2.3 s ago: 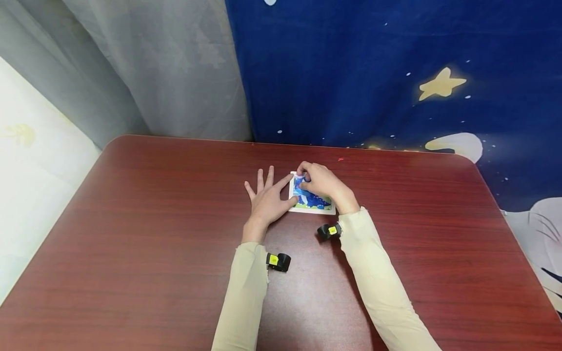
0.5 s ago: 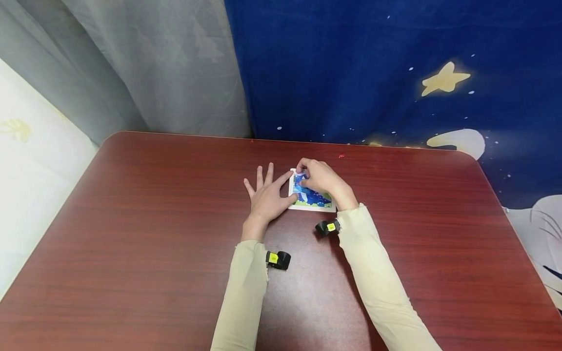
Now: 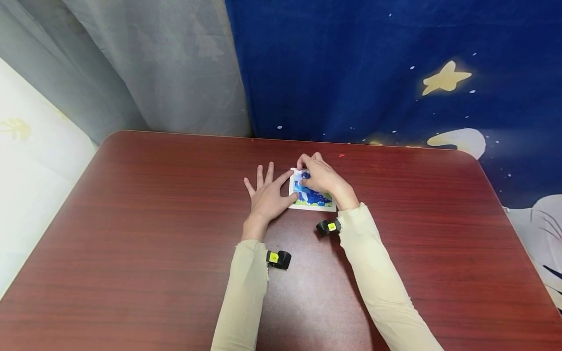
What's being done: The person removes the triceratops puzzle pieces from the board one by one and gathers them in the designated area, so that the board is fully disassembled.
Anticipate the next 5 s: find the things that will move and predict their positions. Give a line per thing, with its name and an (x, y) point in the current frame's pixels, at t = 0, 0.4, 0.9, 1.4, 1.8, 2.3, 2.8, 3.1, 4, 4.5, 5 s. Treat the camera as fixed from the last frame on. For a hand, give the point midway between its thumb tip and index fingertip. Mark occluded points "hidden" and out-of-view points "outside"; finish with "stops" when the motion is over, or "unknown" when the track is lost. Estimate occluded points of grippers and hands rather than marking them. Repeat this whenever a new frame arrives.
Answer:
blue corner puzzle piece: (299, 176) (299, 176) (325, 167) (347, 174) (344, 176) (340, 177) (340, 177) (340, 177) hidden hidden hidden
right hand: (295, 176) (296, 176) (323, 167) (347, 174) (342, 176) (339, 176) (338, 177) (339, 177) (312, 177) (302, 180) (302, 180)

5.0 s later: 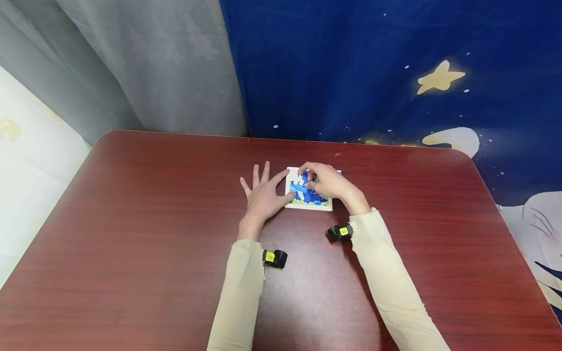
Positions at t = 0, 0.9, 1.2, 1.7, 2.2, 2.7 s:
right hand: (298, 179) (303, 177) (305, 177) (309, 175) (309, 175) unknown

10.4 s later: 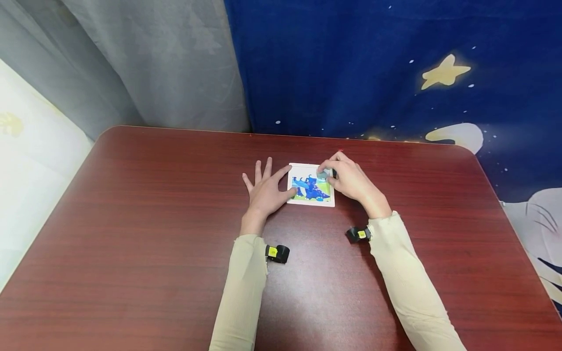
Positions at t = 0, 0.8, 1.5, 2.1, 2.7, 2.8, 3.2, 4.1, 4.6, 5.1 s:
green and white corner puzzle piece: (324, 174) (327, 170) (360, 164) (373, 171) stops
right hand: (319, 176) (326, 169) (358, 163) (372, 169) (372, 174) (372, 174) (371, 175) (334, 168) (297, 185) (296, 185)

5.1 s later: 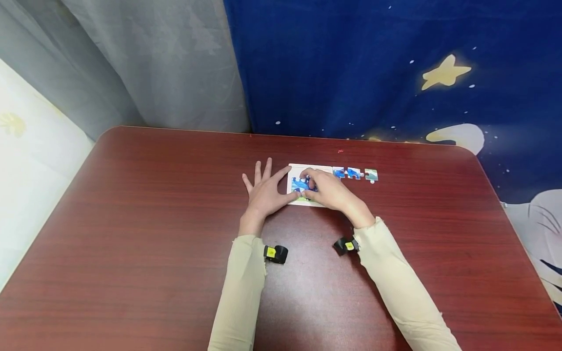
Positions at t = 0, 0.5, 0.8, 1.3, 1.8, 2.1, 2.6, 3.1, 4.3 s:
light blue edge puzzle piece: (299, 184) (300, 183) (300, 184) (299, 184) (299, 183) (301, 179) (340, 168) (344, 181) (341, 186)
right hand: (296, 185) (296, 185) (296, 185) (298, 182) (297, 181) (301, 175) (342, 166) (346, 178) (342, 186)

